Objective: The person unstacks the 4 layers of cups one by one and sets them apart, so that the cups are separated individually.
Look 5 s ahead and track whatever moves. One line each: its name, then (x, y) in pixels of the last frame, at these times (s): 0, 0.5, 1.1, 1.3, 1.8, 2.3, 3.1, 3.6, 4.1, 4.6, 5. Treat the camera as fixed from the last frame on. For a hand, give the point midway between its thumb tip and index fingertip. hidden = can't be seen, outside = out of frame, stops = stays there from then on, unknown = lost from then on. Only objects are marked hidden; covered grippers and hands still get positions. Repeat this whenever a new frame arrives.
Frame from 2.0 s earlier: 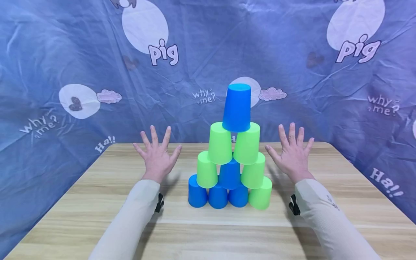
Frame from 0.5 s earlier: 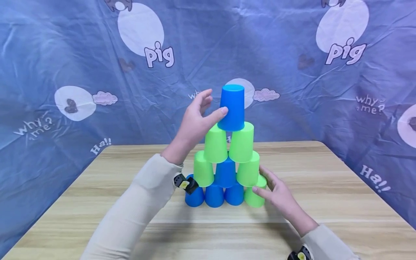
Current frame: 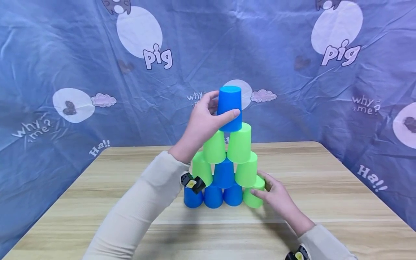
blue plastic cup: (229, 109) (229, 109) (217, 101) (206, 97) (170, 99) (145, 116) (137, 142) (138, 156) (139, 164) (139, 169) (138, 169)
left hand: (232, 99) (232, 101) (220, 92) (208, 89) (172, 91) (146, 109) (138, 138) (138, 153) (138, 162) (137, 168) (137, 169)

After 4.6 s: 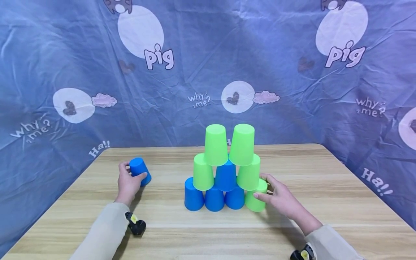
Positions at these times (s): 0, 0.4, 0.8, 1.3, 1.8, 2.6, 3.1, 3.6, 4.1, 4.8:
green plastic cup: (216, 145) (216, 145) (216, 145) (216, 145) (216, 145) (216, 145) (216, 145) (216, 145) (214, 145) (200, 143)
left hand: (138, 170) (137, 170) (136, 158) (152, 143) (172, 135) (209, 134) (220, 137) (221, 138) (219, 139) (204, 136)

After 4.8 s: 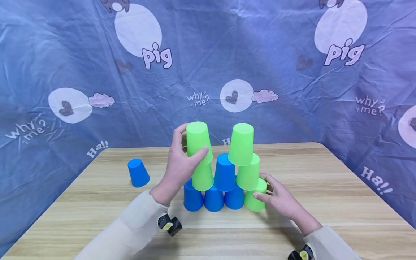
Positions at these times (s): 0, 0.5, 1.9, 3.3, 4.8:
green plastic cup: (199, 142) (178, 144) (113, 163) (112, 181) (112, 184)
left hand: (202, 136) (181, 137) (111, 158) (108, 179) (133, 150)

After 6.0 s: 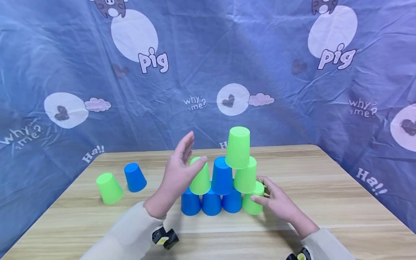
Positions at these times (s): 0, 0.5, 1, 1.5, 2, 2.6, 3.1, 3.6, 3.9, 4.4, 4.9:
green plastic cup: (238, 147) (238, 147) (238, 147) (239, 146) (238, 145) (231, 143) (218, 143) (197, 146) (180, 151) (153, 156) (137, 167)
left hand: (202, 145) (223, 142) (241, 139) (246, 138) (247, 138) (240, 134) (228, 133) (206, 137) (188, 142) (157, 149) (141, 160)

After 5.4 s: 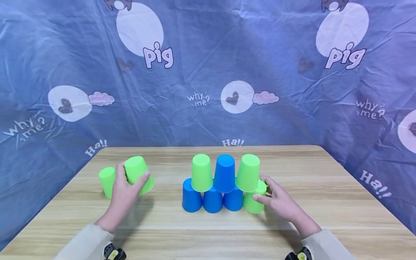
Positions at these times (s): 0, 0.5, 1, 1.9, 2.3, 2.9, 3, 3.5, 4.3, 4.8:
green plastic cup: (138, 175) (138, 185) stops
left hand: (141, 168) (139, 179) (141, 183) (140, 182) (138, 170) (168, 166) (175, 166) (197, 164) (207, 164) (207, 166)

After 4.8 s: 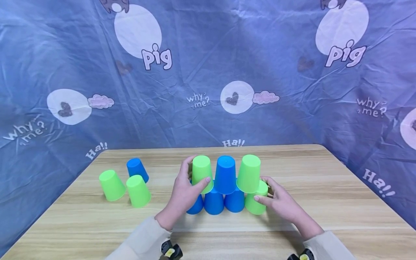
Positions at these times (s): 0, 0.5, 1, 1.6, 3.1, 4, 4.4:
green plastic cup: (202, 174) (200, 174) (193, 174) (178, 173) (108, 176) (68, 188) (76, 195)
left hand: (207, 167) (205, 167) (197, 167) (182, 167) (106, 170) (65, 184) (72, 191)

